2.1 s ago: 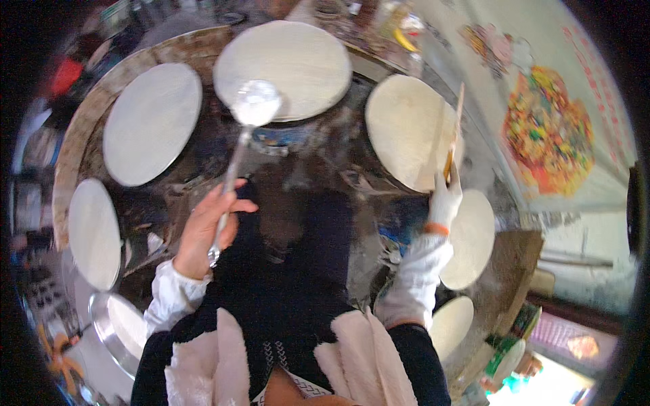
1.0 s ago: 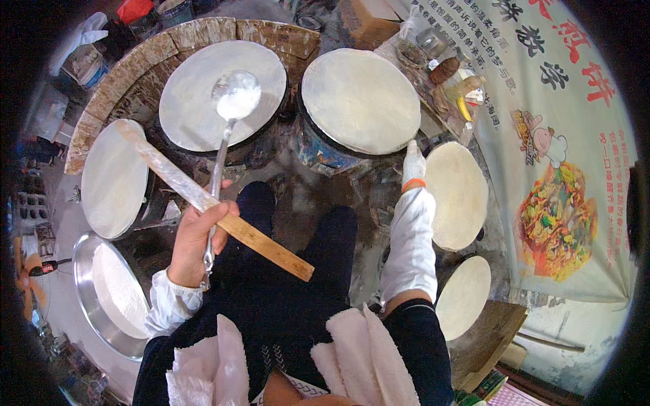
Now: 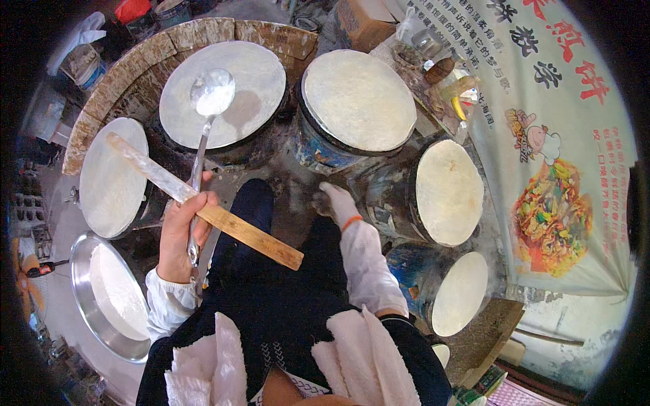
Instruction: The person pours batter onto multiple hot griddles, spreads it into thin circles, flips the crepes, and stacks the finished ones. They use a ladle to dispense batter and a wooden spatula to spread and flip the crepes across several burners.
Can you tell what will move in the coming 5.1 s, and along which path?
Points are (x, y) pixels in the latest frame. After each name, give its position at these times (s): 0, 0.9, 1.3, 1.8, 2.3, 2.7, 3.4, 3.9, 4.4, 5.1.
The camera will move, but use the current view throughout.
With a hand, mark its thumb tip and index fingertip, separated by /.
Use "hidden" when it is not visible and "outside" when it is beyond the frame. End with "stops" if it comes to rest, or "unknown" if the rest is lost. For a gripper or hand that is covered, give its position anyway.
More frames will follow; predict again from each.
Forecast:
metal ladle: (201, 152) (209, 186) (211, 200) (302, 201) (366, 222) (387, 225) (393, 203) (398, 197) (409, 204) (427, 249)
long wooden spatula: (203, 206) (210, 227) (212, 239) (275, 247) (321, 255) (341, 253) (356, 234) (365, 226) (374, 233) (392, 266)
left hand: (199, 194)/(209, 175) (220, 226)/(228, 205) (222, 240)/(230, 217) (278, 234)/(293, 220) (331, 244)/(347, 233) (356, 241)/(367, 231) (368, 222)/(377, 213) (378, 212)/(383, 206) (386, 223)/(390, 214) (402, 267)/(406, 255)
right hand: (323, 184)/(320, 183) (326, 207)/(323, 213) (316, 225)/(313, 221) (335, 250)/(334, 243) (351, 273)/(351, 267) (352, 273)/(353, 267) (423, 309)/(415, 303) (432, 263)/(420, 261) (430, 321)/(424, 317) (413, 282)/(403, 272)

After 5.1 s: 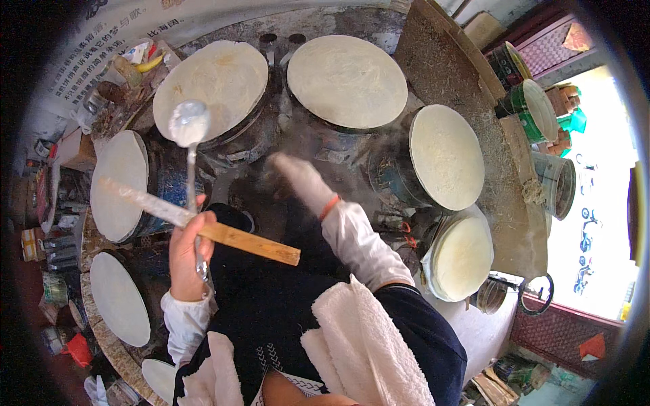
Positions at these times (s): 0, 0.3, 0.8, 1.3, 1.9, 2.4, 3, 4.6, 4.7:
metal ladle: (191, 175) (252, 166) (339, 88) (346, 86) (314, 78) (264, 131) (235, 161) (167, 258) (168, 259)
long wooden spatula: (198, 224) (286, 189) (392, 123) (382, 125) (399, 123) (431, 145) (471, 201) (173, 285) (170, 284)
left hand: (196, 218)/(199, 199) (261, 186)/(264, 174) (342, 105)/(342, 107) (345, 103)/(342, 102) (310, 86)/(322, 88) (251, 155)/(266, 147) (222, 192)/(235, 179) (187, 284)/(189, 265) (187, 285)/(190, 266)
right hand: (281, 159)/(274, 164) (293, 227)/(284, 213) (393, 176)/(402, 159) (386, 171)/(393, 156) (395, 167)/(404, 152) (414, 183)/(427, 178) (452, 204)/(454, 201) (209, 305)/(215, 302) (210, 306)/(215, 303)

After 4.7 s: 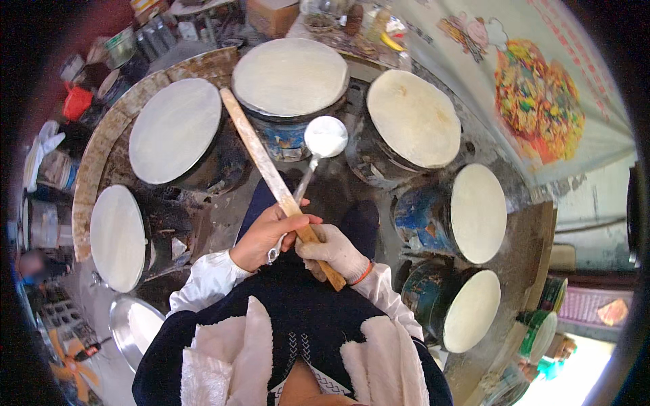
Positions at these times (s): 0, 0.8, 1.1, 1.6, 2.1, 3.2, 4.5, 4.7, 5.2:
metal ladle: (306, 179) (218, 155) (190, 136) (189, 145) (174, 157) (247, 171) (111, 313) (107, 309) (129, 347)
long wooden spatula: (281, 193) (210, 194) (190, 174) (190, 179) (180, 194) (244, 199) (135, 324) (129, 320) (151, 353)
left hand: (303, 214)/(307, 201) (225, 192)/(230, 179) (194, 164)/(201, 153) (192, 169)/(198, 158) (179, 183)/(185, 169) (257, 202)/(263, 185) (125, 324)/(124, 313) (119, 322)/(117, 308) (141, 353)/(139, 343)
right hand: (298, 248)/(296, 247) (319, 155)/(313, 166) (334, 125)/(325, 133) (341, 117)/(325, 121) (350, 195)/(339, 201) (360, 203)/(347, 206) (219, 135)/(227, 146) (177, 205)/(181, 207) (156, 208)/(165, 212)

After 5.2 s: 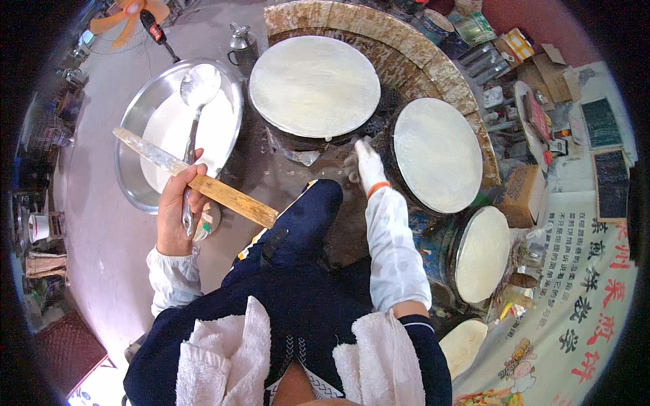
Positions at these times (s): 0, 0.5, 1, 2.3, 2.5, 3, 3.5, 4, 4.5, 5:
metal ladle: (192, 137) (187, 125) (204, 124) (435, 259) (450, 285) (455, 306) (468, 293) (473, 290) (470, 299) (460, 340)
long wooden spatula: (195, 180) (188, 166) (203, 163) (400, 269) (415, 289) (435, 305) (449, 297) (452, 293) (449, 302) (440, 337)
thin crepe with brown spots: (462, 347) (462, 347) (462, 347) (462, 347) (462, 347) (462, 347) (455, 354) (452, 354) (454, 365) outside
left hand: (191, 167)/(201, 152) (183, 156)/(194, 142) (202, 150)/(213, 139) (411, 270)/(419, 263) (424, 292)/(430, 284) (441, 313)/(444, 307) (456, 304)/(454, 294) (461, 297)/(458, 289) (458, 304)/(457, 298) (449, 339)/(447, 335)
right hand: (361, 142)/(354, 148) (285, 129)/(276, 143) (363, 130)/(355, 135) (379, 337)/(378, 332) (369, 346)/(369, 342) (369, 356)/(366, 351) (457, 319)/(459, 329) (461, 326)/(461, 327) (477, 349)/(472, 353) outside

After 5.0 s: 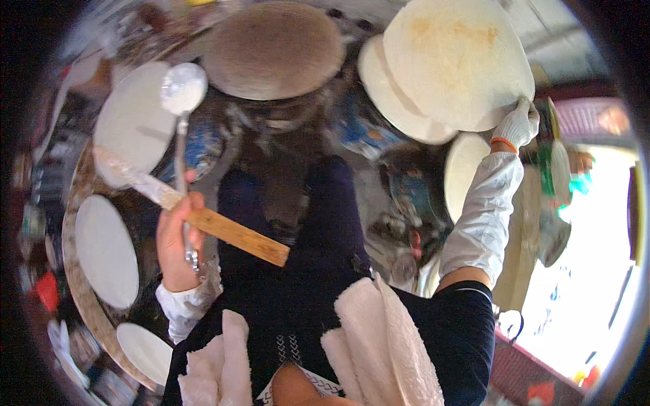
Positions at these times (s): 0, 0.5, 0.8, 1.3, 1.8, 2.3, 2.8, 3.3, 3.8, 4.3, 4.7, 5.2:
metal ladle: (180, 154) (255, 168) (278, 166) (311, 187) (311, 183) (290, 170) (275, 163) (276, 164) (246, 176) (154, 286) (215, 375) (290, 387)
long wooden spatula: (189, 210) (246, 236) (259, 235) (291, 247) (289, 249) (269, 239) (258, 232) (255, 227) (245, 246) (166, 299) (183, 350) (232, 378)
thin crepe with brown spots: (458, 61) (485, 270) (454, 275) (464, 273) stops
left hand: (180, 202)/(189, 179) (237, 231)/(250, 198) (257, 236)/(261, 201) (295, 260)/(295, 217) (296, 261)/(290, 214) (272, 245)/(265, 203) (252, 230)/(261, 197) (253, 231)/(258, 198) (234, 223)/(243, 194) (184, 294)/(178, 276) (223, 369)/(218, 361) (300, 382)/(302, 376)
right hand: (523, 97)/(521, 99) (470, 307)/(469, 307) (435, 304)/(434, 306) (450, 308)/(454, 319) (433, 286)/(440, 291) (453, 248)/(466, 246) (452, 240)/(463, 237) (435, 315)/(428, 314) (452, 291)/(455, 291) (239, 303)/(196, 276) (223, 336)/(210, 335) (233, 370)/(237, 365)

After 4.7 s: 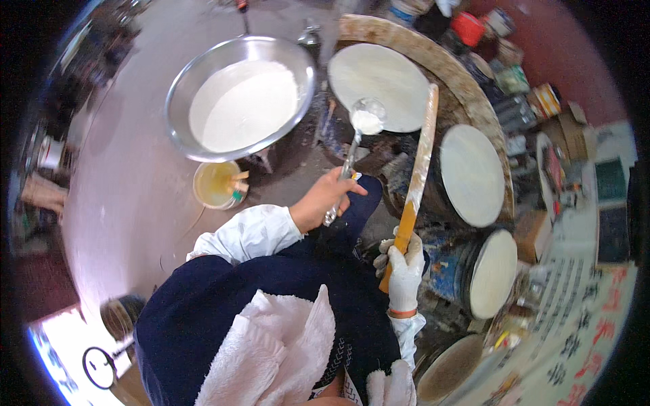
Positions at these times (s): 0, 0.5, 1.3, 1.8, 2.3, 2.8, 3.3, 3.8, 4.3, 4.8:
metal ladle: (351, 154) (207, 134) (219, 150) (236, 156) (205, 51) (237, 98) (475, 198) (509, 369) (464, 365) (506, 354)
long wooden spatula: (415, 193) (314, 145) (277, 126) (255, 142) (248, 41) (310, 95) (462, 274) (436, 405) (425, 400) (424, 385)
left hand: (354, 181)/(355, 176) (203, 152)/(204, 160) (208, 154)/(206, 162) (236, 159)/(244, 165) (211, 66)/(220, 62) (224, 112)/(241, 111) (459, 187)/(461, 203) (510, 369)/(502, 374) (453, 354)/(467, 356) (493, 352)/(495, 348)
right hand: (392, 249)/(397, 231) (330, 173)/(323, 174) (283, 129)/(282, 130) (251, 140)/(251, 141) (248, 71)/(254, 49) (323, 139)/(326, 119) (444, 285)/(456, 276) (422, 404)/(425, 405) (424, 393)/(422, 398) (424, 380)/(424, 382)

